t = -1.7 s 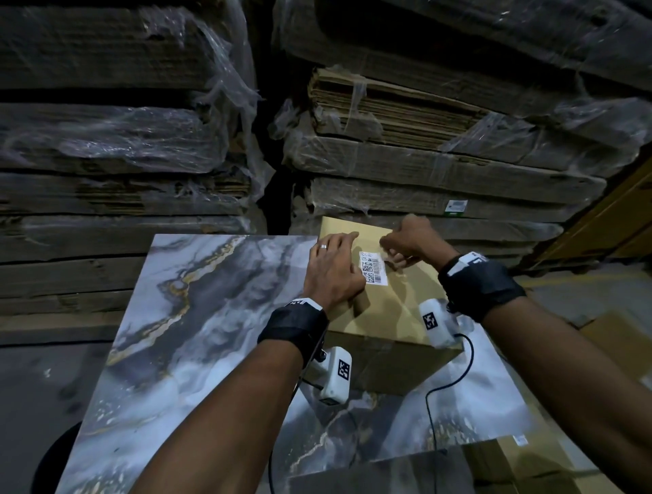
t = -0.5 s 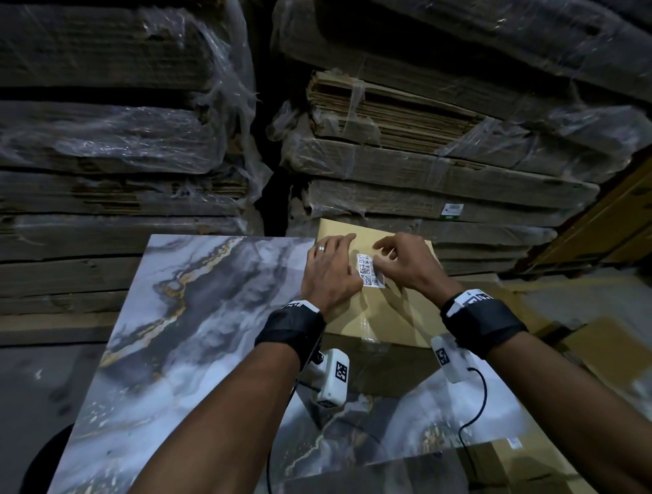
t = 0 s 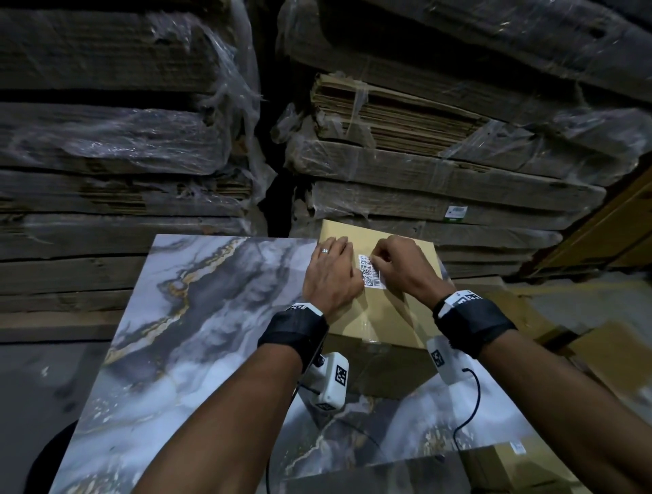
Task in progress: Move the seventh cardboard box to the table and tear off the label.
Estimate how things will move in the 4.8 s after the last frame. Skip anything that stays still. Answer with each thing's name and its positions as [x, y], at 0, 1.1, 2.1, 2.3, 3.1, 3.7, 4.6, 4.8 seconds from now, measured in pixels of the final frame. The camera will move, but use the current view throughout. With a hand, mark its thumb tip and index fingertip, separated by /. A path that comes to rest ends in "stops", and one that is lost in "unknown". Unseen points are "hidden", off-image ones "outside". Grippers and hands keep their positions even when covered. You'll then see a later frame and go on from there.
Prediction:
right hand: [375, 259]/[376, 264] [371, 257]/[367, 262] [368, 260]/[365, 259] [371, 261]/[367, 260] [379, 256]/[378, 260] [375, 258]/[371, 248] [385, 268]/[387, 274] [382, 266]/[386, 273]

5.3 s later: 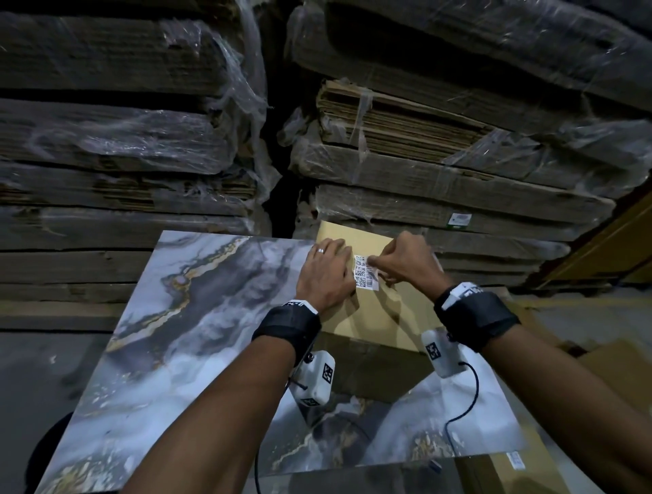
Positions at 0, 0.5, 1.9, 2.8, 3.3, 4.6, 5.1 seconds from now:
right hand: [370, 259]/[382, 272] [367, 263]/[364, 248] [379, 279]/[379, 244] [377, 269]/[383, 255] [384, 280]/[384, 255] [374, 267]/[381, 248] [372, 268]/[377, 240]

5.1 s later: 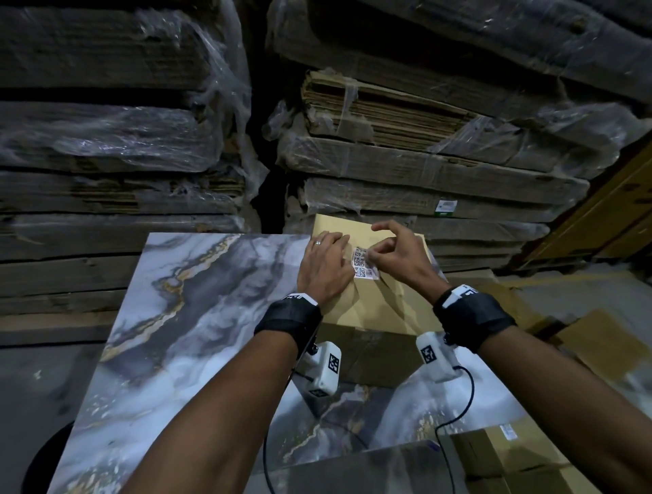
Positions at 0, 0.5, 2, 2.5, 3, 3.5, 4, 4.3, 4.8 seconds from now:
white barcode label: [364, 264] [365, 267] [356, 272] [359, 273] [367, 272] [367, 274] [365, 272] [369, 269] [378, 265]
left hand: [346, 252]/[346, 234] [340, 260]/[346, 236] stops
right hand: [370, 257]/[373, 230] [375, 259]/[375, 241] [362, 272]/[353, 260] [364, 272]/[367, 271] [371, 266]/[368, 260] [377, 271]/[370, 266] [374, 277]/[365, 260] [364, 278]/[362, 275] [374, 277]/[367, 275]

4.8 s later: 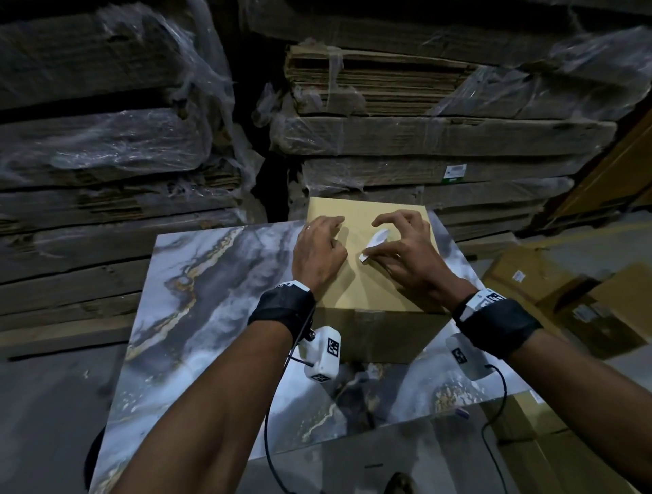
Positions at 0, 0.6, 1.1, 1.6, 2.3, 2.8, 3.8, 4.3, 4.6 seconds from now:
white barcode label: [374, 243] [391, 243] [396, 236] [405, 228] [397, 235] [403, 235] stops
left hand: [332, 245]/[340, 220] [332, 246]/[341, 221] [333, 246]/[343, 223] [363, 264]/[366, 239] [372, 279]/[378, 249] [363, 264]/[366, 237] [371, 279]/[386, 269] [368, 255]/[373, 238] [365, 274]/[383, 265]
right hand: [369, 256]/[364, 255] [396, 252]/[388, 248] [421, 237]/[398, 221] [436, 241]/[417, 223] [423, 236]/[409, 223] [430, 232]/[416, 223] [432, 240]/[419, 228] stops

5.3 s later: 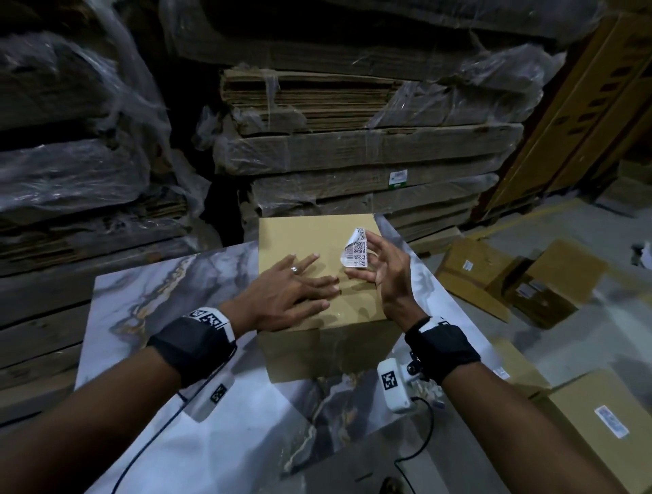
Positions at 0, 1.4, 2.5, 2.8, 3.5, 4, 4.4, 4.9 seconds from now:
tan cardboard box: [324, 295] [324, 295] [324, 293] [312, 291] [169, 387] outside outside hidden
white barcode label: [354, 250] [356, 254] [384, 244] [365, 248] [228, 297] outside outside hidden
left hand: [325, 302]/[340, 287] [335, 304]/[339, 276] [307, 276]/[281, 251] [295, 284]/[267, 272] [128, 415]/[64, 406] outside unknown
right hand: [380, 245]/[366, 234] [374, 251]/[380, 219] [350, 267]/[360, 248] [339, 275]/[344, 258] [205, 352]/[205, 317] outside outside unknown

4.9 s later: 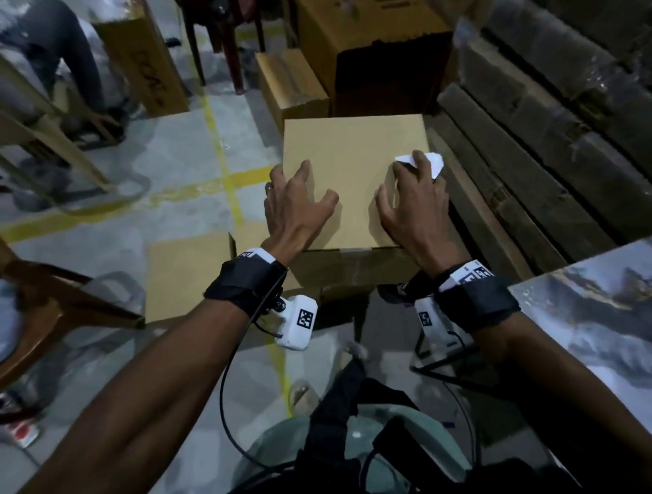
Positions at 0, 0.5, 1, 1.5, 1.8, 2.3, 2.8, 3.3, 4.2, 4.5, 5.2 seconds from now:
tan cardboard box: [356, 202] [260, 220] [184, 235] [185, 248] [191, 254] [192, 254] [163, 268] [163, 268] [163, 268] hidden hidden
white barcode label: [423, 163] [297, 178] [188, 195] [169, 213] [178, 221] [179, 221] [231, 204] [354, 214] [426, 250] stops
left hand: [331, 190]/[305, 162] [223, 207]/[199, 189] [112, 224]/[89, 210] [107, 243]/[85, 227] [115, 252]/[94, 235] [116, 252]/[100, 234] [200, 228]/[204, 215] [320, 213]/[321, 209] [413, 225]/[410, 228] [415, 231]/[412, 235] [410, 230]/[407, 234]
right hand: [383, 190]/[396, 173] [273, 210]/[280, 190] [169, 229]/[174, 208] [154, 247]/[157, 222] [163, 256]/[165, 235] [165, 253]/[164, 233] [239, 231]/[228, 205] [362, 223]/[365, 199] [430, 249]/[430, 255] [436, 257]/[429, 264] [429, 260]/[422, 266]

